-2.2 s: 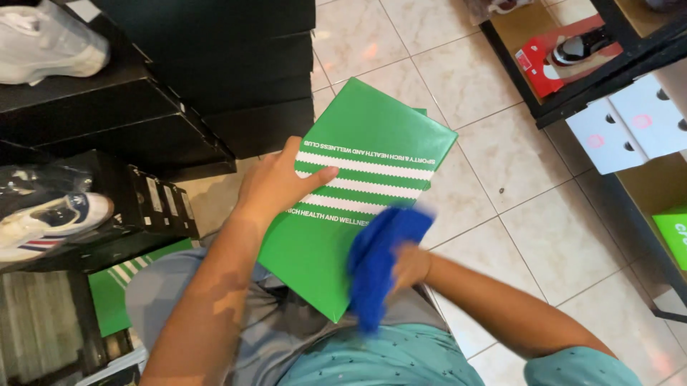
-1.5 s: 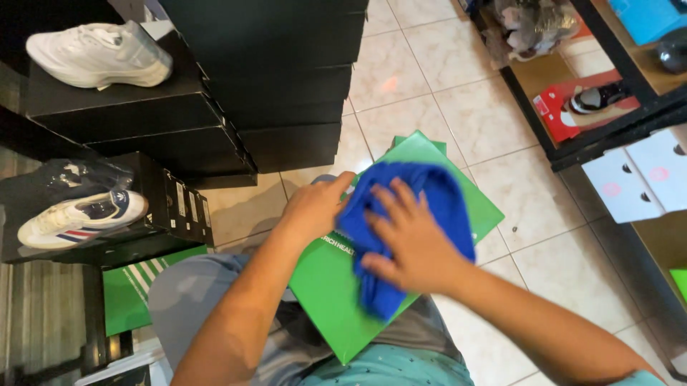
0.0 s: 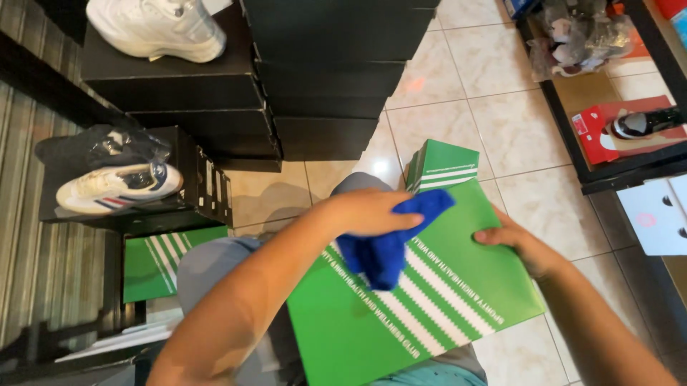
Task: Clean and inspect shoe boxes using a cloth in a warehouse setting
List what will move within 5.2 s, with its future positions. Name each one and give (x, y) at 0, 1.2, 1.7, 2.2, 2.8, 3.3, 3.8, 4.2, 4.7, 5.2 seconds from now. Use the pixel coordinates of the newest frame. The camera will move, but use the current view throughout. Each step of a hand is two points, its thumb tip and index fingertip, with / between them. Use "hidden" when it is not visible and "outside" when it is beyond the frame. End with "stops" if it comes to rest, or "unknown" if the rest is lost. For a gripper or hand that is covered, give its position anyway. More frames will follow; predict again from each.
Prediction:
blue cleaning cloth: (384, 244) (318, 312) (284, 243) (274, 241) (284, 213) (243, 230) (186, 255) (118, 284) (342, 379) (348, 301)
green shoe box base with tissue paper: (413, 292) (436, 280) (413, 277) (416, 297) (405, 260) (351, 375) (337, 340) (325, 285) stops
green shoe box lid with white stripes: (413, 284) (440, 276) (414, 272) (410, 295) (428, 314) (428, 241) (350, 304) (345, 365) (344, 347) (351, 328)
left hand: (423, 218)/(414, 213) (318, 347)/(312, 329) (290, 226)/(292, 214) (274, 266)/(266, 232) (290, 214)/(292, 222) (309, 276)/(312, 249) (234, 252)/(244, 244) (109, 266)/(101, 262) outside/(301, 338) (210, 304)/(231, 286)
right hand: (477, 240)/(452, 206) (515, 254)/(493, 260) (499, 252)/(479, 235) (529, 253)/(523, 202) (601, 290)/(574, 231) (647, 328)/(641, 228) (596, 375)/(585, 351) (528, 381)/outside (353, 360)/(317, 303) (340, 350)/(311, 279)

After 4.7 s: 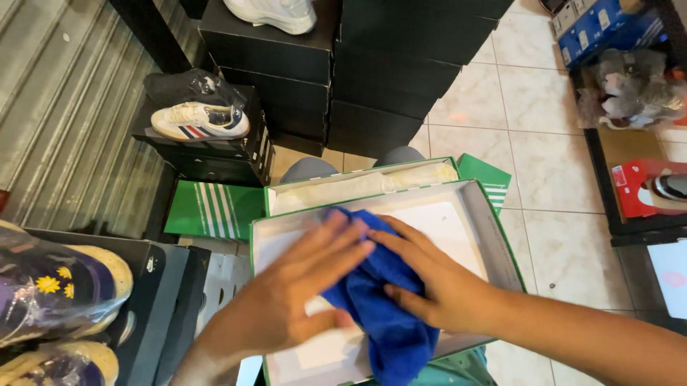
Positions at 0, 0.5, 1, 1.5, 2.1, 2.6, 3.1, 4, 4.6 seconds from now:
blue cleaning cloth: (381, 300) (391, 250) (354, 283) (436, 271) (382, 286) (460, 270) (381, 297) (466, 268) (608, 242)
green shoe box lid with white stripes: (381, 284) (386, 277) (393, 285) (388, 291) (392, 288) (395, 284) (380, 288) (387, 282) (401, 268)
left hand: (355, 325)/(366, 242) (279, 221)/(294, 216) (294, 230)/(305, 225) (292, 236)/(303, 234) (302, 240)/(309, 235) (293, 237)/(304, 232) (286, 246)/(294, 239) (293, 237)/(298, 229) (296, 247)/(296, 216)
right hand: (391, 291)/(374, 232) (375, 289)/(362, 225) (365, 330)/(319, 290) (434, 332)/(402, 276) (400, 354)/(344, 303) (472, 339)/(421, 277) (416, 359)/(363, 352) (476, 301)/(441, 289) (581, 219)/(535, 186)

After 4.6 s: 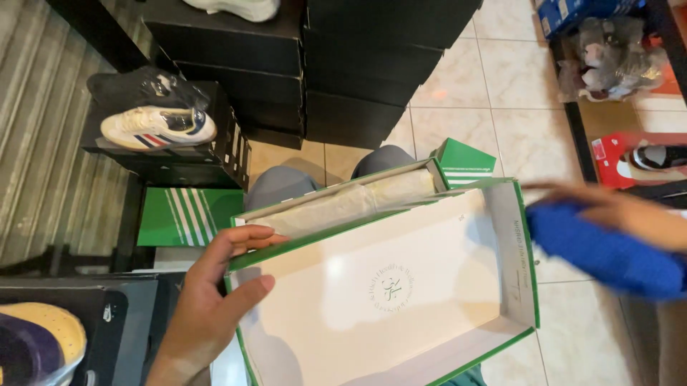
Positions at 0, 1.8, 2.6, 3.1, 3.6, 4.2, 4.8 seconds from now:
blue cleaning cloth: (601, 247) (455, 224) (527, 264) (551, 287) (514, 310) (511, 349) (535, 337)
green shoe box base with tissue paper: (349, 241) (364, 267) (358, 277) (354, 285) (365, 275) (310, 244) (382, 235)
green shoe box lid with white stripes: (389, 287) (442, 28) (360, 223) (346, 251) (360, 261) (303, 238) (380, 227)
left hand: (271, 273)/(271, 237) (249, 102)/(233, 67) (425, 296)/(433, 258) (290, 247)/(268, 196) (287, 238)/(248, 193) (210, 205)/(216, 194) (324, 148)/(338, 125)
right hand: (574, 223)/(526, 188) (430, 168)/(418, 160) (480, 208)/(455, 227) (495, 248)/(471, 251) (459, 256)/(444, 254) (493, 312)/(434, 248) (533, 279)/(466, 249)

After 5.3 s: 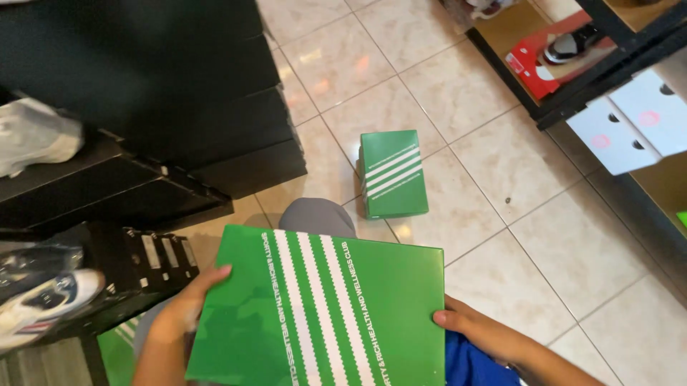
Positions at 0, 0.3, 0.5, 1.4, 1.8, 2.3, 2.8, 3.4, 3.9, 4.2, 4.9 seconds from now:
blue cleaning cloth: (474, 365) (478, 344) (456, 322) (396, 257) (400, 252) (422, 263) (324, 224) (105, 325) (235, 291) (181, 352) (200, 343)
green shoe box base with tissue paper: (320, 320) (327, 294) (328, 259) (406, 174) (408, 165) (414, 149) (391, 159) (391, 159) hidden hidden hidden
green shoe box lid with white stripes: (320, 313) (327, 290) (328, 254) (408, 173) (410, 163) (415, 149) (394, 153) (394, 153) hidden hidden hidden
green shoe box with white stripes: (118, 345) (118, 345) (118, 345) (118, 345) (118, 345) (118, 345) (118, 345) (118, 345) (118, 345) (110, 373) (127, 378)
right hand: (438, 315)/(407, 295) (447, 302)/(413, 285) (444, 283)/(420, 268) (420, 222)/(414, 223) (424, 221)/(413, 223) (433, 225)/(420, 237) (374, 179)/(349, 174) (123, 304)/(106, 291) (226, 299)/(240, 297) (161, 359)/(176, 369) (145, 365)/(148, 376)

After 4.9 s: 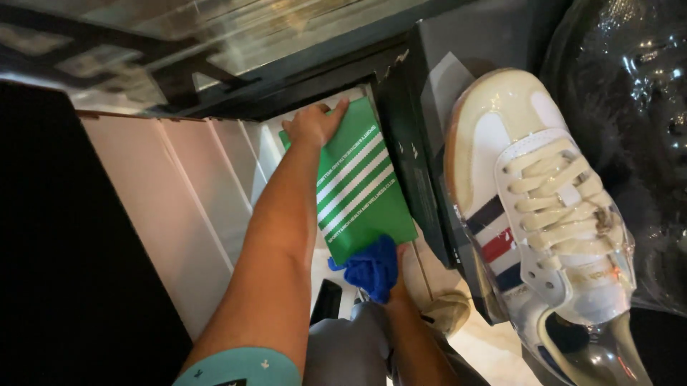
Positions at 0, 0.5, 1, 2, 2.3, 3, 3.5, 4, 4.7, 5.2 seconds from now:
blue cleaning cloth: (371, 268) (371, 262) (374, 263) (365, 255) (369, 257) (372, 248) (387, 260) (382, 281) outside outside
green shoe box with white stripes: (349, 182) (338, 179) (338, 183) (319, 175) (308, 183) (313, 141) (325, 145) (325, 137) (511, 284) outside
left hand: (346, 101)/(331, 115) (331, 92)/(317, 113) (318, 98)/(307, 107) (320, 117)/(298, 127) (277, 100)/(287, 143) (305, 72)/(302, 76) (328, 39)/(301, 86) (358, 11)/(300, 25) (579, 179)/(501, 140) outside
right hand: (360, 206)/(345, 195) (397, 243)/(357, 239) (382, 222)/(376, 235) (370, 227)/(365, 223) (364, 223)/(368, 219) (378, 213)/(359, 213) (385, 222)/(376, 223) (403, 231)/(367, 248) outside outside

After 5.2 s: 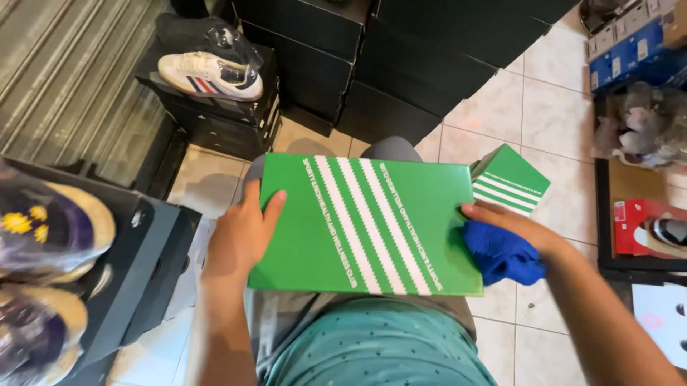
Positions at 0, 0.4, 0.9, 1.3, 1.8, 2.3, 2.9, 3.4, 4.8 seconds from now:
blue cleaning cloth: (501, 254) (473, 237) (318, 286) (279, 264) (377, 194) (433, 184) (432, 186) (398, 258) (442, 270)
green shoe box with white stripes: (365, 225) (377, 236) (381, 249) (391, 252) (390, 266) (380, 268) (380, 261) (373, 250) (357, 250)
left hand: (283, 196)/(260, 188) (294, 193)/(282, 165) (274, 200)/(284, 197) (272, 211)/(295, 205) (274, 201)/(288, 205) (293, 205)/(278, 215) (300, 202)/(280, 216) (297, 190)/(284, 201) (360, 185)/(338, 201)
right hand: (461, 215)/(456, 217) (496, 256)/(480, 203) (338, 339)/(300, 307) (283, 313)/(261, 271) (366, 187)/(383, 181) (409, 197)/(402, 197) (411, 197)/(408, 193) (404, 299)/(376, 260) (423, 304)/(414, 257)

